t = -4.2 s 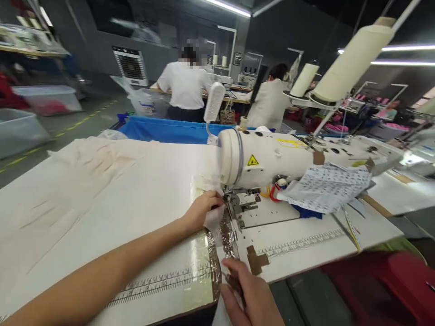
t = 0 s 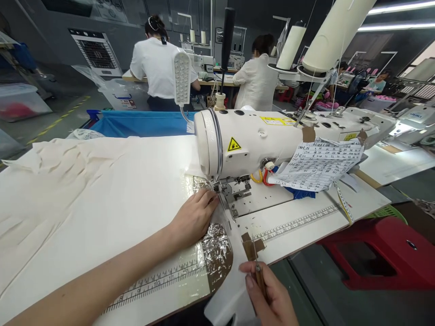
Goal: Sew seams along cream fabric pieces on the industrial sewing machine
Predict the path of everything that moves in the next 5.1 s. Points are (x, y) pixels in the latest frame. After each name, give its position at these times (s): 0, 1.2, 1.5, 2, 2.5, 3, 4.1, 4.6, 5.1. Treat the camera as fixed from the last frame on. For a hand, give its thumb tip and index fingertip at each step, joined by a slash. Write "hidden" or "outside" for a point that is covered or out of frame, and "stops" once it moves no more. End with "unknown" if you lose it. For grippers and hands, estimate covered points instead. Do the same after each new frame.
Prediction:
cream fabric piece: (231, 272) (222, 253) (220, 249) (214, 244) (217, 232) (215, 226) hidden hidden (215, 222)
wooden-handled metal awl: (258, 270) (239, 231) (237, 227) (221, 237) (238, 228) (229, 215) hidden hidden (230, 217)
left hand: (211, 207)/(219, 199) (207, 206)/(220, 200) (209, 208)/(218, 200) (211, 206)/(217, 199) (214, 194)/(214, 199) (214, 193)/(213, 199) (213, 197)/(217, 189) (211, 198)/(215, 189) (211, 200)/(215, 196)
right hand: (249, 269)/(241, 269) (235, 232)/(226, 227) (234, 228)/(225, 225) (224, 243)/(211, 230) (237, 233)/(230, 222) (234, 221)/(227, 212) unknown

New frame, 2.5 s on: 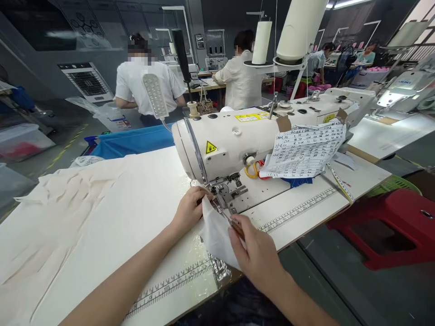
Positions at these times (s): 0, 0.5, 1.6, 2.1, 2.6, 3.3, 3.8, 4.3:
cream fabric piece: (217, 233) (215, 227) hidden hidden (216, 224) (212, 225) stops
wooden-handled metal awl: (235, 225) (227, 214) hidden hidden (229, 216) (223, 210) stops
left hand: (211, 197)/(212, 201) (210, 196)/(211, 201) (212, 200)/(215, 191) (209, 201)/(213, 191) (209, 203)/(213, 199) stops
right hand: (233, 230)/(227, 221) (232, 220)/(225, 211) unknown

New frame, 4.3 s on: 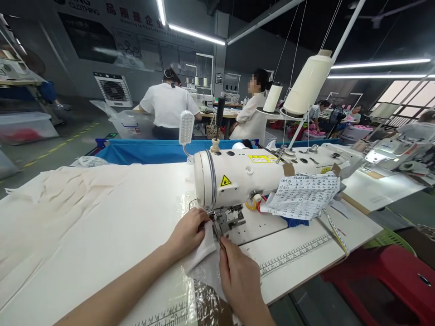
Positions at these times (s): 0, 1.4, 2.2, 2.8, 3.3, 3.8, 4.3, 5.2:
cream fabric piece: (206, 256) (213, 293) (222, 290) (221, 281) (215, 269) (208, 267) (213, 257) (198, 224)
wooden-handled metal awl: (220, 241) (238, 319) (242, 301) (233, 284) (225, 271) (226, 267) (249, 270) (257, 268)
left hand: (203, 224)/(209, 225) (203, 238)/(213, 233) (210, 249)/(215, 230) (213, 263)/(220, 241) (209, 253)/(216, 234) (200, 237)/(211, 228) (212, 257)/(217, 238) (217, 262)/(218, 241)
right hand: (227, 251)/(218, 238) (242, 322)/(232, 313) (248, 309)/(234, 289) (243, 293)/(227, 281) (232, 279)/(220, 267) (226, 272)/(217, 260) (245, 272)/(237, 268) (249, 268)/(244, 265)

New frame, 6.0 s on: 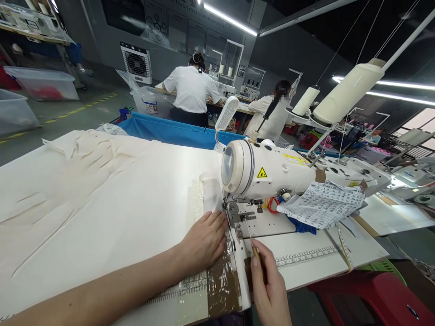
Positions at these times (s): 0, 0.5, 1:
wooden-handled metal awl: (254, 249) (229, 248) (228, 231)
left hand: (226, 237)/(229, 219) (217, 230)/(224, 221) (218, 228)/(226, 218)
right hand: (255, 256)/(250, 241) (229, 248)/(220, 238) (229, 249)/(221, 237)

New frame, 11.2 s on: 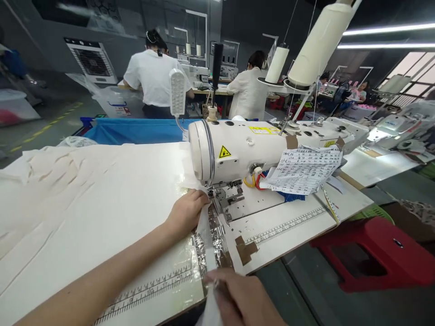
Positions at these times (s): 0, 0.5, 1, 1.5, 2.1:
wooden-handled metal awl: hidden (225, 224) (222, 220) (218, 215) (219, 215)
cream fabric piece: (207, 254) (218, 236) (214, 233) stops

